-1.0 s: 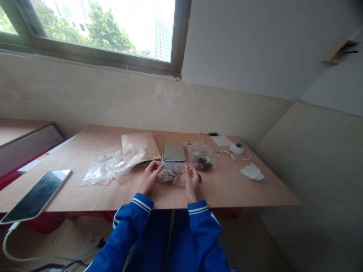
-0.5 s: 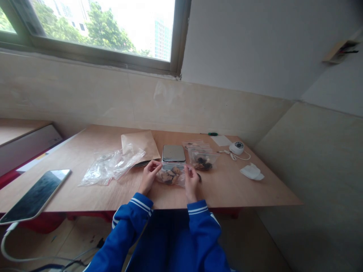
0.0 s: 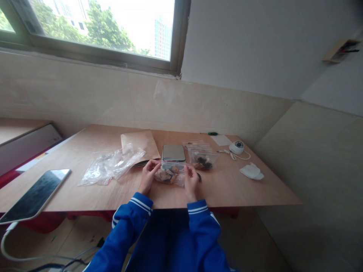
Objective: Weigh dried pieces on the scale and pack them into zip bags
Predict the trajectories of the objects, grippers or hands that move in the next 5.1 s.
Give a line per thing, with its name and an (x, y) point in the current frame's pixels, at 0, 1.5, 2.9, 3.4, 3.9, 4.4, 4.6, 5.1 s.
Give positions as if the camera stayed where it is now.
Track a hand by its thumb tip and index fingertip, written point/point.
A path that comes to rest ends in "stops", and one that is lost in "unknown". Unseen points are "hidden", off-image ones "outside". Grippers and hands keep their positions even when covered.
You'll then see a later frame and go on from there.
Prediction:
clear zip bag filled with dried pieces: (171, 174) (170, 176) (167, 175) (165, 175) stops
right hand: (186, 167)/(185, 166) (183, 168)/(182, 167) (172, 166)/(170, 162) (170, 165)/(166, 169) (163, 169)/(164, 169) (168, 167)/(165, 172) (164, 168)/(164, 170) (161, 167)/(162, 168)

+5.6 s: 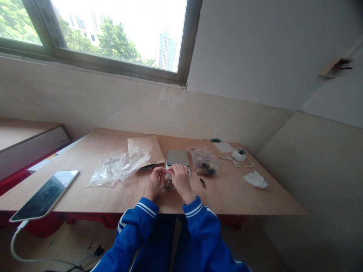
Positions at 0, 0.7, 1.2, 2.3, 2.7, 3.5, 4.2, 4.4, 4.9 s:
clear zip bag filled with dried pieces: (169, 181) (171, 180) (172, 180) (204, 162) stops
single dark dried piece: (202, 182) (202, 182) (202, 182) (202, 182) (202, 182) (198, 180) (178, 157) stops
pile of empty clear zip bags: (118, 168) (118, 168) (118, 168) (118, 168) (118, 168) (118, 168) (118, 168) (112, 170) (110, 170)
left hand: (163, 173)/(164, 171) (168, 172)/(169, 169) (166, 172)/(168, 173) (164, 171)/(166, 180) (164, 171)/(166, 180) (164, 171)/(166, 180) (153, 167)/(152, 161) (140, 167)/(135, 159) (147, 162)/(149, 159)
right hand: (169, 170)/(169, 173) (172, 172)/(170, 175) (179, 172)/(176, 176) (220, 156)/(222, 155) (204, 165)/(204, 161) (197, 180)/(193, 178) (192, 175)/(186, 174) (193, 174)/(187, 174) (191, 174)/(184, 171)

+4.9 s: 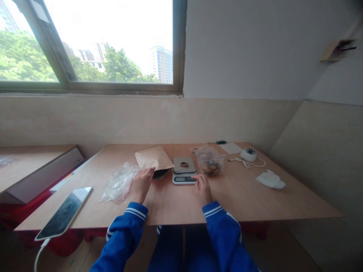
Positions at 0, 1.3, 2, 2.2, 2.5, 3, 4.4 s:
brown kraft paper pouch: (154, 160) (157, 170) (162, 159) (161, 156) (157, 156) (156, 160) (155, 161)
handful of dark dried pieces: hidden hidden (172, 160) (185, 159) (179, 164) stops
left hand: (153, 173)/(154, 169) (157, 177)/(158, 173) (157, 157)/(156, 157) (152, 154)/(152, 154) (151, 159)/(150, 157) (152, 170)/(151, 168) (151, 171)/(150, 169)
right hand: (197, 181)/(190, 179) (159, 179)/(154, 179) (178, 164)/(169, 160) (187, 161)/(184, 157) (182, 168)/(175, 166) (188, 160)/(183, 154) (194, 167)/(194, 167)

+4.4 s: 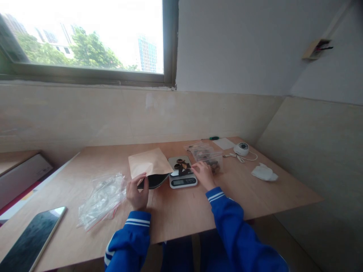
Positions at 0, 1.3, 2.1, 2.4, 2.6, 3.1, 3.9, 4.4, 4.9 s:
small pinch of dried pieces: hidden hidden (164, 188) (180, 171) (176, 169) (178, 169) hidden hidden hidden
right hand: (194, 167)/(193, 168) (141, 182)/(138, 177) (164, 189)/(163, 183) (179, 172)/(177, 172) (176, 173)/(171, 173) (184, 176)/(178, 171) (153, 195)/(150, 197) unknown

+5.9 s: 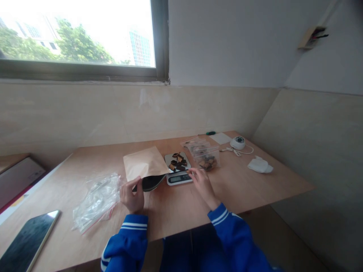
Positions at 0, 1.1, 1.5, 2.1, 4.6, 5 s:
right hand: (191, 174)/(188, 171) (150, 189)/(144, 185) (145, 181)/(143, 179) (149, 192)/(144, 193) (144, 175)/(135, 169) unknown

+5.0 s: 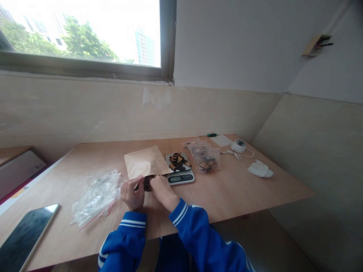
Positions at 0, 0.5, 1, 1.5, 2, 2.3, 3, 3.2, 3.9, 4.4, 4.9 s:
empty clear zip bag: hidden hidden hidden hidden hidden (112, 193) (143, 177) (151, 173) (162, 170) (162, 167) (159, 171)
left hand: (142, 178)/(140, 179) (141, 178)/(140, 178) (141, 177)/(140, 178) (135, 179)/(136, 174) (122, 186)/(118, 184) (127, 183)/(119, 185) (149, 183)/(148, 181) (155, 187)/(158, 181) (162, 185)/(164, 179) (158, 188)/(162, 174) (160, 186)/(163, 177)

